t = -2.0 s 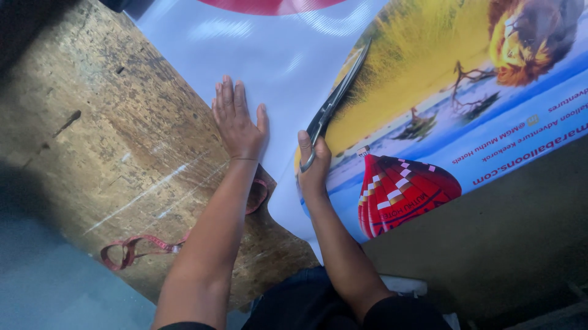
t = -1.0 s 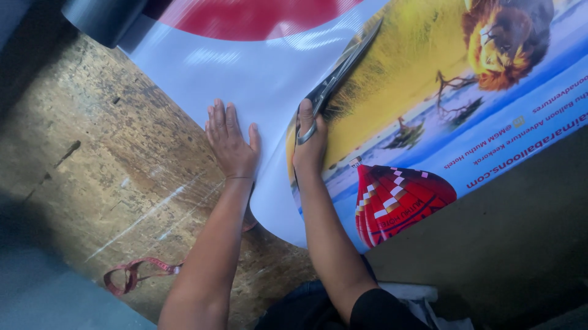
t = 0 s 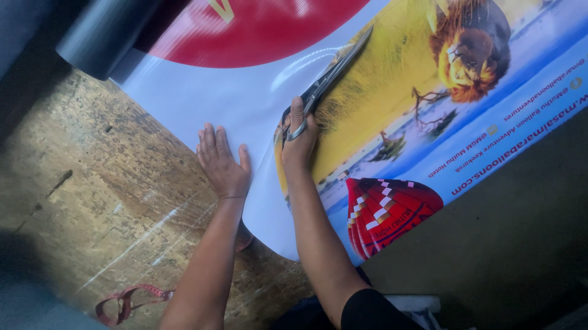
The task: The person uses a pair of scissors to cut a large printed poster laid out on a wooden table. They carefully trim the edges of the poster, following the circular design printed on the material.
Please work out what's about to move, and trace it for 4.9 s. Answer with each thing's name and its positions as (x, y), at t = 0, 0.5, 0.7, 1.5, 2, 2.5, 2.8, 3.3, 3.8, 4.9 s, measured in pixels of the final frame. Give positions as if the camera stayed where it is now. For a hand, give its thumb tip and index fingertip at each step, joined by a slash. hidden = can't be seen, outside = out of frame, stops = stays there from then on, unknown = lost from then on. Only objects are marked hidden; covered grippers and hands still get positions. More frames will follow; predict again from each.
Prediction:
large metal scissors: (320, 88) (326, 102) (347, 183) (530, 312) outside outside outside outside outside outside
large printed safari poster: (372, 96) (375, 98) (376, 99) (411, 102) (411, 98) (407, 77) (439, 75) (448, 67) (461, 55) (434, 57)
left hand: (244, 145)/(221, 127) (245, 146)/(223, 130) (249, 145)/(226, 130) (397, 203)/(379, 187) (415, 213)/(384, 195) (426, 186)/(409, 174) (527, 102)/(498, 93) (541, 98)/(505, 91) (485, 64)/(465, 68) (461, 27)/(430, 43)
right hand: (300, 98)/(288, 119) (303, 122)/(300, 137) (337, 203)/(339, 218) outside outside outside outside outside outside outside

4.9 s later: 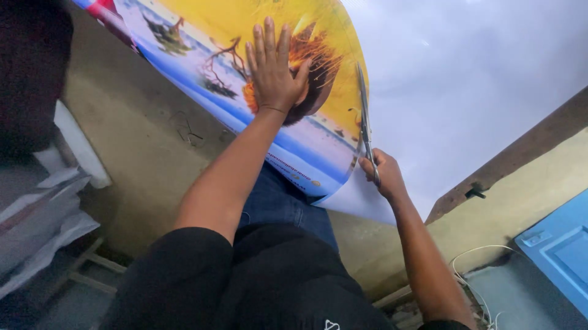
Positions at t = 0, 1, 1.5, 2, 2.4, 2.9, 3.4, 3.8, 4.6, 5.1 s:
large metal scissors: (365, 128) (368, 119) (368, 105) (368, 89) (368, 86) (364, 68) (361, 52) (360, 45) (352, 17) (351, 8)
large printed safari poster: (276, 37) (273, 35) (271, 37) (267, 30) (265, 24) (258, 21) (256, 16) (254, 15) (251, 11) (249, 11)
right hand: (361, 158)/(368, 166) (368, 150)/(378, 156) (370, 138)/(382, 144) (365, 122)/(382, 127) (372, 122)/(384, 127) (371, 104)/(388, 108) (369, 89)/(386, 91) (367, 83)/(384, 86) (366, 53)/(380, 54) (362, 45)/(378, 44)

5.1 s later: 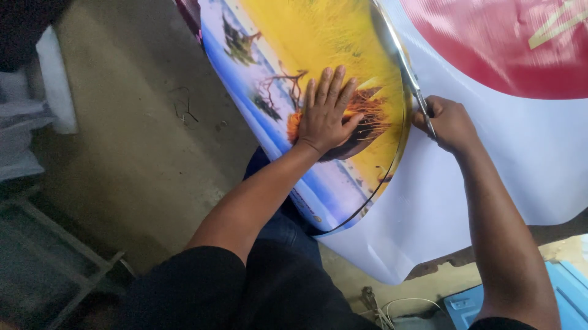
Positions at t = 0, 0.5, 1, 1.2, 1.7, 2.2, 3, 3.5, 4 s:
large metal scissors: (414, 82) (415, 78) (416, 78) (417, 79) (414, 78) (411, 76) (432, 164) (423, 69) (422, 49)
right hand: (412, 117)/(424, 122) (423, 116)/(434, 121) (422, 116)/(433, 119) (421, 115)/(431, 118) (418, 115)/(430, 119) (413, 111)/(431, 120) (416, 193)/(427, 201) (419, 110)/(444, 117) (421, 92)/(446, 97)

